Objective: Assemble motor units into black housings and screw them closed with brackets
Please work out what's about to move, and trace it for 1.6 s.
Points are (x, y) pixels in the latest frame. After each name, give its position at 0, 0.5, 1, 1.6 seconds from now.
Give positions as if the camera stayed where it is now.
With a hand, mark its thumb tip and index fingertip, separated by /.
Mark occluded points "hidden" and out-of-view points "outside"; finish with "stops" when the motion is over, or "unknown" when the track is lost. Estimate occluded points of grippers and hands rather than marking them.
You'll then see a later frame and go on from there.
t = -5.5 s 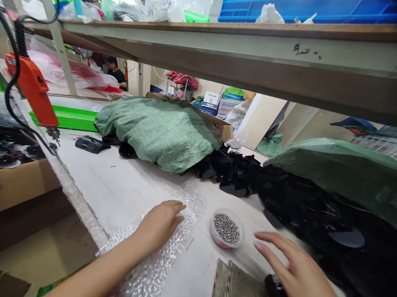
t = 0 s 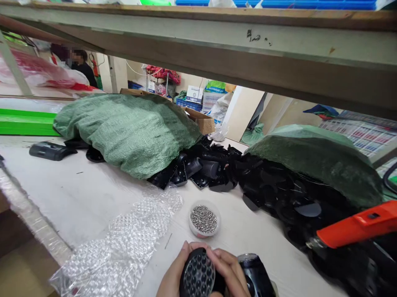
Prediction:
black plastic housing shell: (202, 282) (204, 290) hidden hidden
left hand: (194, 239)/(202, 247) (192, 238)/(204, 237) (139, 216)/(137, 197) (135, 224)/(135, 206)

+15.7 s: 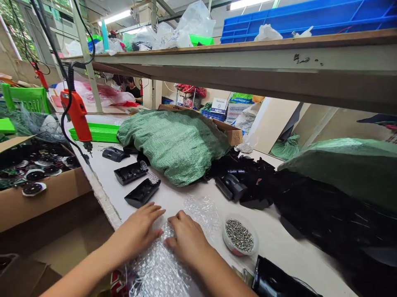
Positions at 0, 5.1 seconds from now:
left hand: (162, 227)/(167, 211) (221, 274)/(224, 261)

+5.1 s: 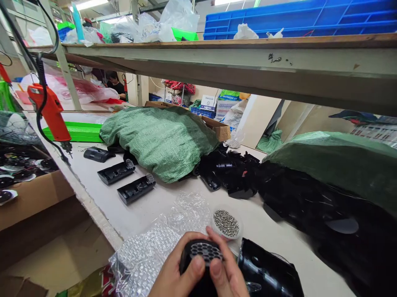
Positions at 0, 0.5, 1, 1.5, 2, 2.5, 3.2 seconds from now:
black plastic housing shell: (202, 271) outside (209, 295) (208, 296) (213, 290) (205, 289) outside
clear honeycomb lens disc: (205, 252) (210, 264) (216, 256) (210, 261) (216, 270) (209, 268) (234, 264)
left hand: (202, 253)/(208, 244) (204, 239)/(220, 264) (199, 238)/(219, 254) (198, 240)/(219, 268) (214, 284)/(225, 261) (214, 267)/(216, 260) (196, 241)/(210, 261)

